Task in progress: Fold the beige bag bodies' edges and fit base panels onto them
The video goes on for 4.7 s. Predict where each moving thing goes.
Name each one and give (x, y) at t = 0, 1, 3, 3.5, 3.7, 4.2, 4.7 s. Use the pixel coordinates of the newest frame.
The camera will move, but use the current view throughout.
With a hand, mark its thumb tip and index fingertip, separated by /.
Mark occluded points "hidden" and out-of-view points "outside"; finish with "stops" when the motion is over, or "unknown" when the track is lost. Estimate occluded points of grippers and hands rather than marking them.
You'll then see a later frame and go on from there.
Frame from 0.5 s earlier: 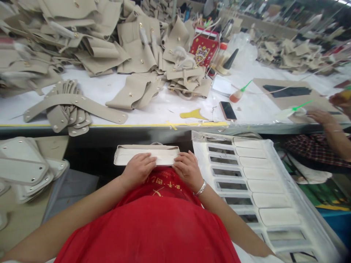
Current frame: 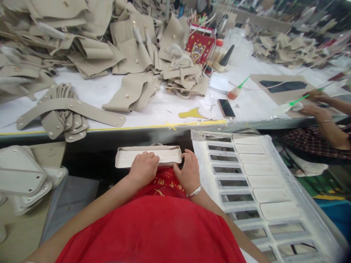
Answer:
beige bag body with handle: (148, 156) (145, 152) (139, 151) (170, 147) (170, 147) (170, 147) (165, 152)
yellow forked plastic tool: (192, 113) (192, 113) (192, 113) (192, 113) (196, 119) (198, 148) (181, 154)
left hand: (158, 162)/(155, 165) (156, 159)/(155, 155) (116, 162)/(119, 158) (191, 122)/(189, 107) (195, 124)/(195, 122) (184, 129)/(183, 139) (179, 131)/(180, 140)
right hand: (176, 163)/(180, 159) (160, 159)/(155, 165) unknown

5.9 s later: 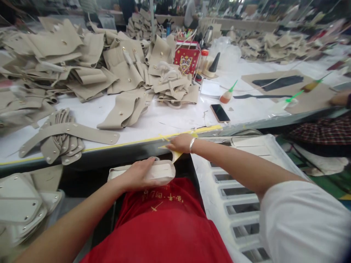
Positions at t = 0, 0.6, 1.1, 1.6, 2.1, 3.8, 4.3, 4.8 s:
beige bag body with handle: (141, 174) (141, 177) (139, 175) (138, 172) (140, 172) (134, 177) (134, 175) (131, 175)
yellow forked plastic tool: (177, 152) (186, 178) (183, 185) (178, 197) (178, 195) hidden hidden (178, 144)
left hand: (158, 184)/(156, 160) (169, 182)/(168, 162) (164, 181)/(167, 160) (161, 180)/(162, 160) (172, 166)/(168, 160) (167, 180)/(169, 163) (166, 180)/(165, 160) (163, 178)/(157, 161)
right hand: (165, 149)/(174, 150) (177, 181)/(178, 179) (173, 179)/(175, 184) (168, 183)/(167, 192) (171, 176)/(171, 182) unknown

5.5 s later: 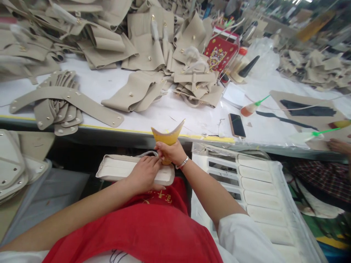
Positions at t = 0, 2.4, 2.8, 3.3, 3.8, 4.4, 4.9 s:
beige bag body with handle: (135, 169) (148, 173) (149, 174) (143, 174) (145, 166) (146, 167) (150, 167)
yellow forked plastic tool: (167, 142) (126, 146) (130, 149) (149, 154) (138, 188) (106, 189) (109, 188)
left hand: (164, 187)/(163, 161) (94, 156)/(109, 158) (98, 155)/(108, 155) (104, 154)/(116, 152) (100, 161)/(111, 155) (89, 151)/(111, 152) (99, 146)/(117, 151)
right hand: (156, 143)/(157, 148) (92, 153)/(107, 150) (96, 152)/(111, 152) (117, 151)/(131, 152) (107, 197)/(112, 197) (86, 185)/(92, 187) (98, 178)/(101, 184)

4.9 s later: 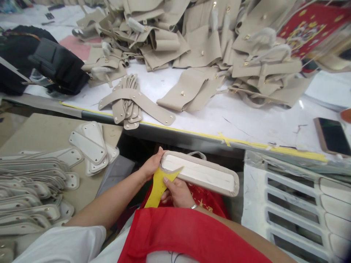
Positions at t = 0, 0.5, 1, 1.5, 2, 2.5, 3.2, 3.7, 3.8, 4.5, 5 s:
beige bag body with handle: (200, 173) (196, 173) (196, 176) (196, 176) (198, 180) (197, 176) stops
yellow forked plastic tool: (160, 185) (158, 187) (157, 189) (262, 119) stops
beige studded base panel: (153, 109) (153, 109) (153, 109) (153, 109) (153, 109) (153, 109) (158, 112) (156, 107) (157, 105) (188, 172) (185, 173)
left hand: (161, 146)/(172, 152) (176, 154)/(173, 151) (177, 152)/(175, 151) (167, 159)/(169, 154) (169, 160)/(173, 156) (159, 137)/(156, 125) (139, 94)/(135, 91) (146, 91)/(143, 92) (145, 88)/(143, 89) (177, 165)/(171, 154) (179, 169)/(172, 163)

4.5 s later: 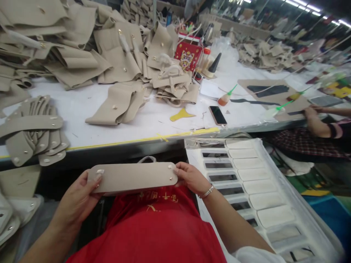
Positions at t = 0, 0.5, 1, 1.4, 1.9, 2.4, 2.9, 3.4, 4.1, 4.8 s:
beige studded base panel: (133, 178) (136, 178) (137, 177) (136, 176) (138, 176) (137, 176) (139, 178) (141, 175) (145, 174) (145, 175)
left hand: (106, 177)/(103, 170) (115, 180)/(109, 177) (114, 179)/(109, 178) (108, 179)/(105, 186) (101, 176)/(97, 186) (121, 177)/(119, 165) (169, 183)/(167, 165) (169, 182)/(169, 164) (171, 179)/(171, 163) (171, 180)/(172, 164)
right hand: (173, 169)/(174, 172) (171, 169)/(174, 174) (171, 169)/(175, 175) (169, 169)/(175, 175) (164, 168)/(172, 176) (167, 169)/(172, 174) (170, 170)/(175, 175) (173, 169)/(176, 174) stops

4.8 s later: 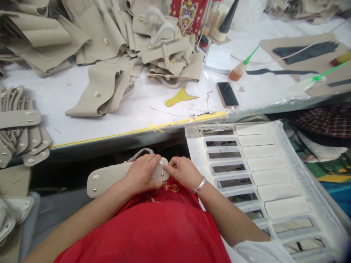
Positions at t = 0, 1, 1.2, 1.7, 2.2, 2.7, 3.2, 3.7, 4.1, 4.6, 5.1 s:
beige bag body with handle: (128, 179) (129, 179) (126, 180) (121, 181) (122, 177) (118, 181) (116, 180) (122, 177) (121, 178) (119, 181) (120, 183)
beige studded base panel: (128, 176) (124, 175) (120, 175) (115, 179) (114, 176) (110, 180) (107, 179) (114, 174) (114, 176) (113, 179) (113, 181)
left hand: (161, 180)/(162, 160) (86, 181)/(84, 186) (82, 182)/(82, 189) (77, 182)/(77, 188) (77, 181)/(77, 188) (75, 183)/(75, 188) (75, 183)/(76, 188) (81, 181)/(79, 188) (81, 182)/(79, 187) (78, 184)/(78, 188) (77, 184)/(78, 189)
right hand: (165, 167)/(169, 171) (160, 165)/(166, 161) (143, 169)/(148, 149) (103, 197)/(96, 168) (106, 195)/(97, 167) (88, 198)/(85, 171) (83, 196)/(83, 174) (108, 193)/(105, 167) (97, 195)/(94, 170) (90, 199)/(89, 171) (89, 199)/(87, 171)

